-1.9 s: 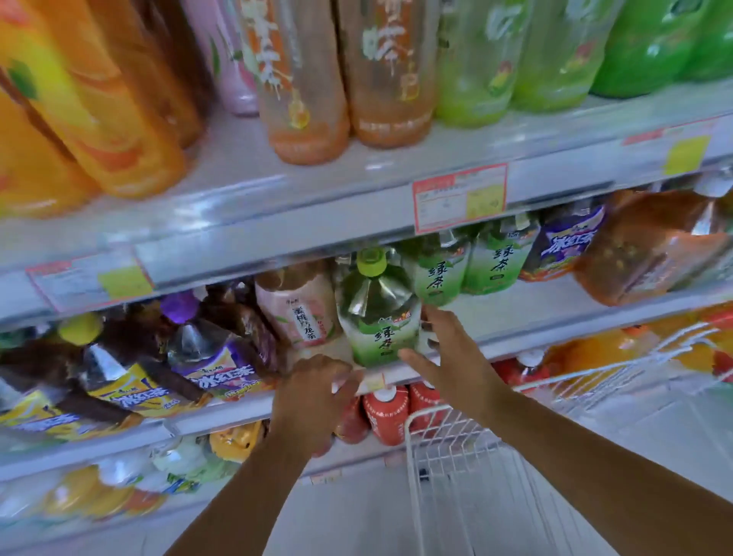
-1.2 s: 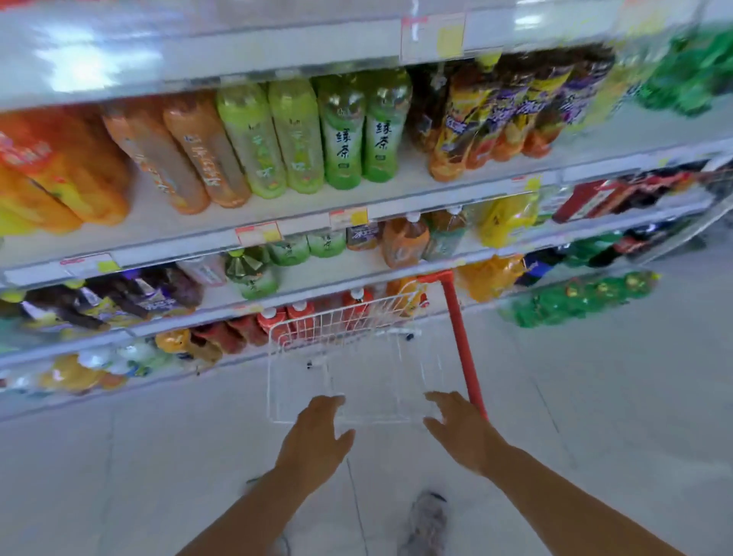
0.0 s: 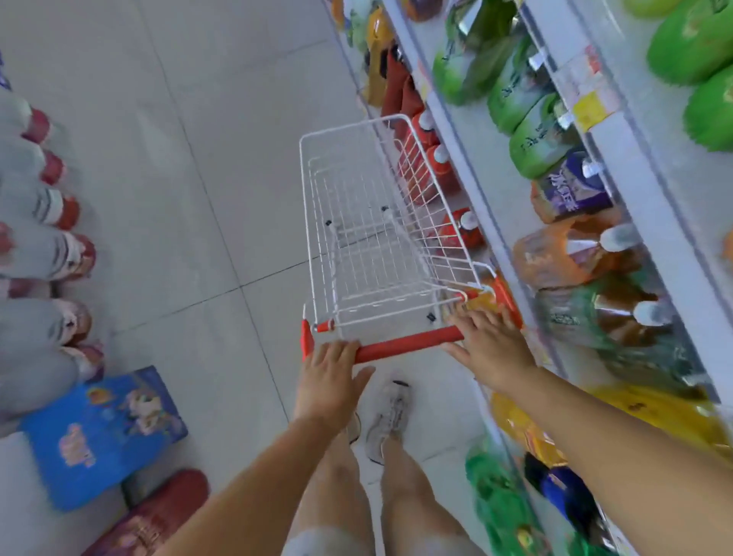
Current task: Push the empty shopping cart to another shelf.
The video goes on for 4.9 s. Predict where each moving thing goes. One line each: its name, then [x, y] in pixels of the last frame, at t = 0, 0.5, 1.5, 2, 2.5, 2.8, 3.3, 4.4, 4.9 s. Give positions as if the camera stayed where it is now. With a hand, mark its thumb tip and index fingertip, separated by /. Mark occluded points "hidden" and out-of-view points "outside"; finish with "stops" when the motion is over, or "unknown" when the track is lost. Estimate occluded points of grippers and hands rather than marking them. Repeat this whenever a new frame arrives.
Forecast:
empty white shopping cart with red handle: [384, 235] [348, 207] [180, 36] outside outside outside outside outside outside
left hand: [372, 361]/[357, 341] [319, 317]/[311, 317] [80, 31]/[98, 59] outside outside outside outside outside outside
right hand: [443, 346]/[456, 329] [395, 302]/[419, 296] [162, 26]/[185, 26] outside outside outside outside outside outside

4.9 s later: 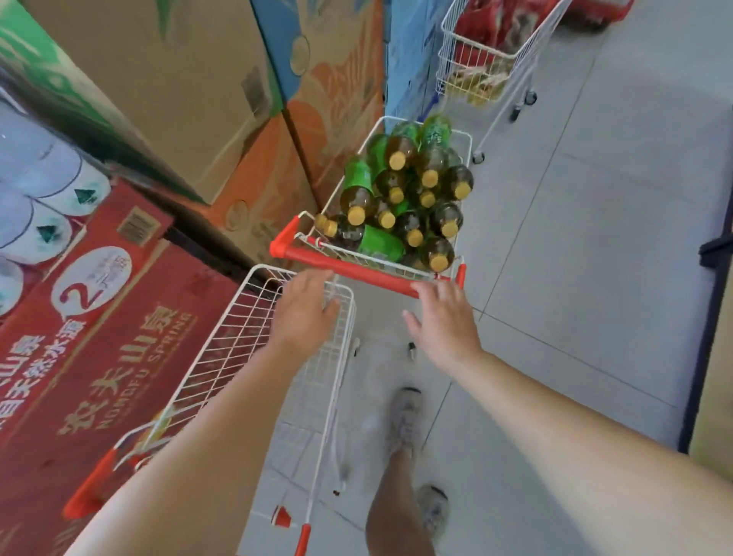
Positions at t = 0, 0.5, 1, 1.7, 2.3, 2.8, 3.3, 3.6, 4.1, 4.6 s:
red-handled shopping cart loaded with green tea: [395, 212] [398, 233] [428, 226] [475, 214] [499, 259] [518, 343] [533, 499] outside outside outside
left hand: [334, 299]/[326, 272] [355, 259]/[337, 270] [431, 262]/[409, 272] [521, 264]/[490, 274] [534, 358]/[505, 351] [549, 538]/[519, 506] outside outside outside outside
right hand: [404, 311]/[416, 286] [410, 286]/[435, 298] [489, 268]/[506, 273] [576, 268]/[582, 270] [591, 359]/[603, 353] [619, 551]/[630, 534] outside outside outside outside

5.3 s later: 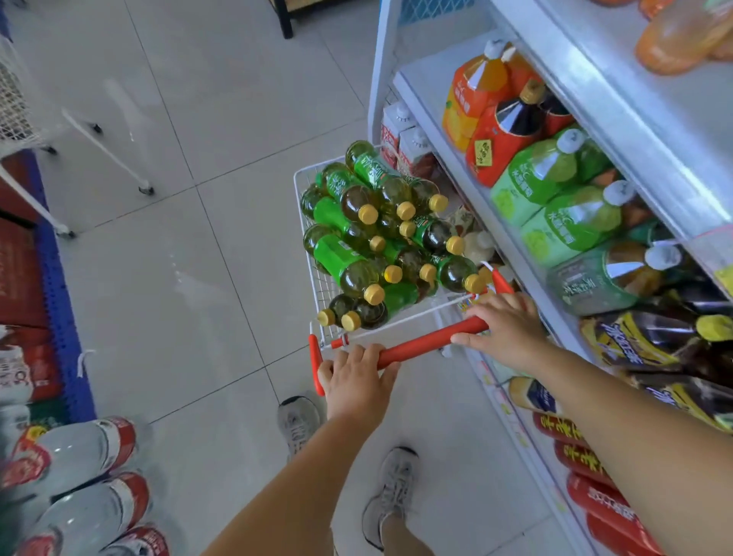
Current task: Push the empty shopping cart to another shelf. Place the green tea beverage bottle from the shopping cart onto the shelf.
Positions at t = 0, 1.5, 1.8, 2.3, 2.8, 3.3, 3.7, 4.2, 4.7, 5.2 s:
red-handled shopping cart loaded with green tea: [387, 258] [393, 302] stops
green tea bottle with yellow cap: [348, 190] [357, 172] [359, 142] [348, 89] [351, 47] outside outside outside outside outside
green tea bottle with yellow cap: [378, 175] [378, 175] [378, 175] [382, 180] [387, 137] outside outside outside outside outside
left hand: [393, 356]/[384, 350] [321, 191]/[346, 168] [330, 175]/[371, 156] [330, 101]/[363, 102] [333, 66]/[367, 59] outside outside outside outside outside
right hand: [450, 333]/[461, 319] [352, 181]/[388, 199] [343, 128]/[382, 114] [379, 162]/[380, 205] [379, 128]/[401, 154] outside outside outside outside outside

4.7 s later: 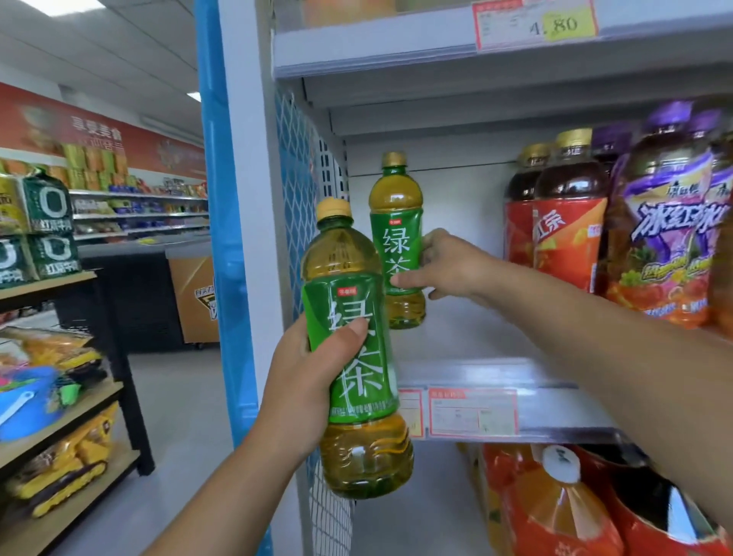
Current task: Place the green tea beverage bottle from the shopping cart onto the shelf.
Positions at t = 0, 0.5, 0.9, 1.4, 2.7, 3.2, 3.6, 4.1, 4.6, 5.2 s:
green tea bottle with yellow cap: [353, 350] [352, 348] [352, 348] [370, 307] [415, 234] [415, 260] stops
green tea bottle with yellow cap: [397, 241] [375, 230] stops
left hand: [366, 336]/[377, 315] [366, 332]/[369, 314] [367, 334]/[373, 316] [396, 282]/[398, 266] [281, 283]/[244, 233] [294, 291]/[281, 246] outside/[644, 552] outside outside outside
right hand: [388, 282]/[397, 265] [370, 260]/[391, 241] [376, 265]/[397, 257] [364, 373]/[360, 306] [406, 257]/[430, 238] [441, 237]/[449, 221] outside outside outside outside

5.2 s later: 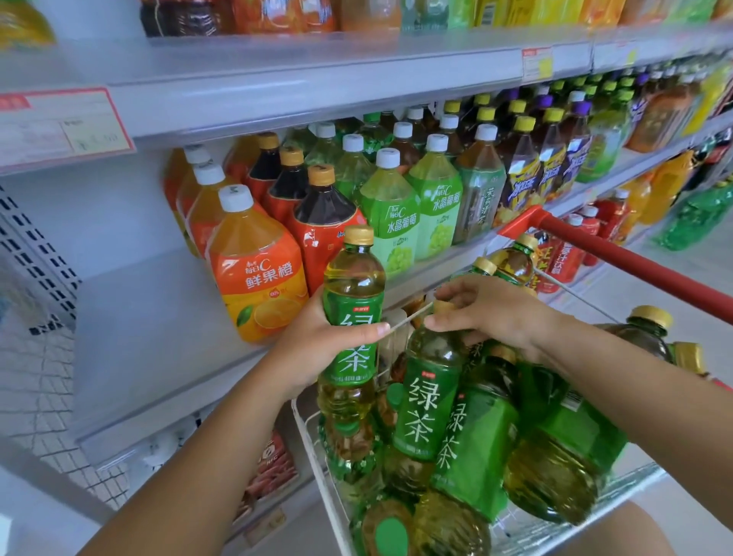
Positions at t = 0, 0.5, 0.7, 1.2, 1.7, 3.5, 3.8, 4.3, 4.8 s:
green tea bottle with yellow cap: [352, 327] [344, 329] [317, 310] hidden hidden hidden hidden hidden outside
green tea bottle with yellow cap: [426, 399] [402, 391] [398, 364] outside outside outside outside stops
left hand: [392, 340]/[376, 299] [381, 332]/[369, 295] [364, 316]/[354, 283] outside unknown
right hand: [420, 322]/[428, 301] [379, 378]/[398, 304] [380, 356]/[400, 290] outside outside [69, 7]/outside outside unknown

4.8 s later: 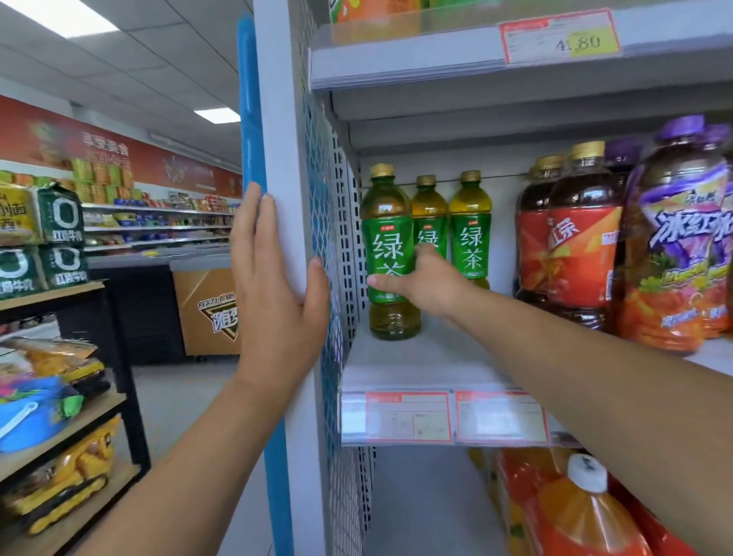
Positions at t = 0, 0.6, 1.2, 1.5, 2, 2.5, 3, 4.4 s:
left hand: [306, 256]/[260, 200] [306, 256]/[270, 205] [500, 450]/[500, 389] outside outside outside outside outside
right hand: [364, 280]/[395, 261] [364, 273]/[395, 268] [623, 443]/[613, 409] outside outside unknown

